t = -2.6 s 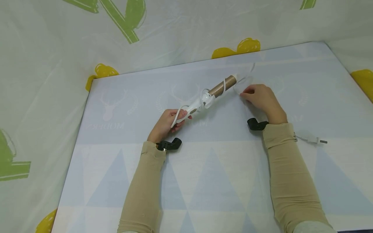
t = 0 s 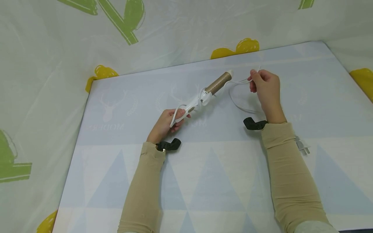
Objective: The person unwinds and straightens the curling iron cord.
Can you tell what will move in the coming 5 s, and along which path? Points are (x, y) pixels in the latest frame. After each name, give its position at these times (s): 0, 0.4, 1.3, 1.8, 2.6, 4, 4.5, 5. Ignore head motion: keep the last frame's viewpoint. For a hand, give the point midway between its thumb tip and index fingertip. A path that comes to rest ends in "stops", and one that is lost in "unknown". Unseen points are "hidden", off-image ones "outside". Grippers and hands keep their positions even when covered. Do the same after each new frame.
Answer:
white and gold curling iron: (203, 97) (204, 98) (209, 104) (208, 105) (205, 100) stops
white power cord with plug: (251, 80) (249, 80) (248, 76) (249, 71) (265, 68) (271, 78) (254, 79) (245, 80)
right hand: (250, 75) (248, 78) (245, 77) (247, 70) (265, 65) (273, 72) (254, 74) (246, 76)

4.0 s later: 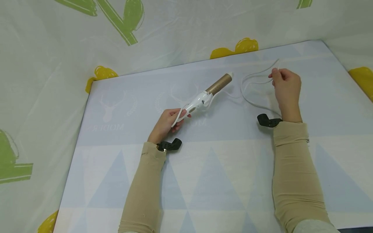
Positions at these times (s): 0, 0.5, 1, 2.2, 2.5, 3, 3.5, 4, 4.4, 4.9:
white and gold curling iron: (204, 98) (204, 99) (206, 100) (211, 110) (213, 113) (212, 110) (203, 106) (193, 101) (179, 96) (171, 96)
white power cord with plug: (270, 78) (253, 79) (245, 80) (246, 73) (257, 67) (266, 67) (269, 67) (273, 72) (261, 81) (235, 84)
left hand: (187, 114) (187, 115) (188, 116) (191, 121) (193, 122) (193, 121) (184, 118) (175, 110) (164, 107) (156, 107)
right hand: (272, 72) (253, 74) (245, 76) (244, 70) (256, 63) (269, 61) (270, 60) (278, 62) (261, 67) (232, 78)

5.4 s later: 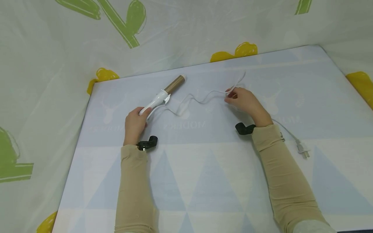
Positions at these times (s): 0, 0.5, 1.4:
white and gold curling iron: (161, 97) (153, 98) (141, 101)
white power cord with plug: (228, 93) (230, 93) (246, 86)
left hand: (147, 108) (138, 109) (126, 112)
right hand: (226, 96) (232, 99) (263, 96)

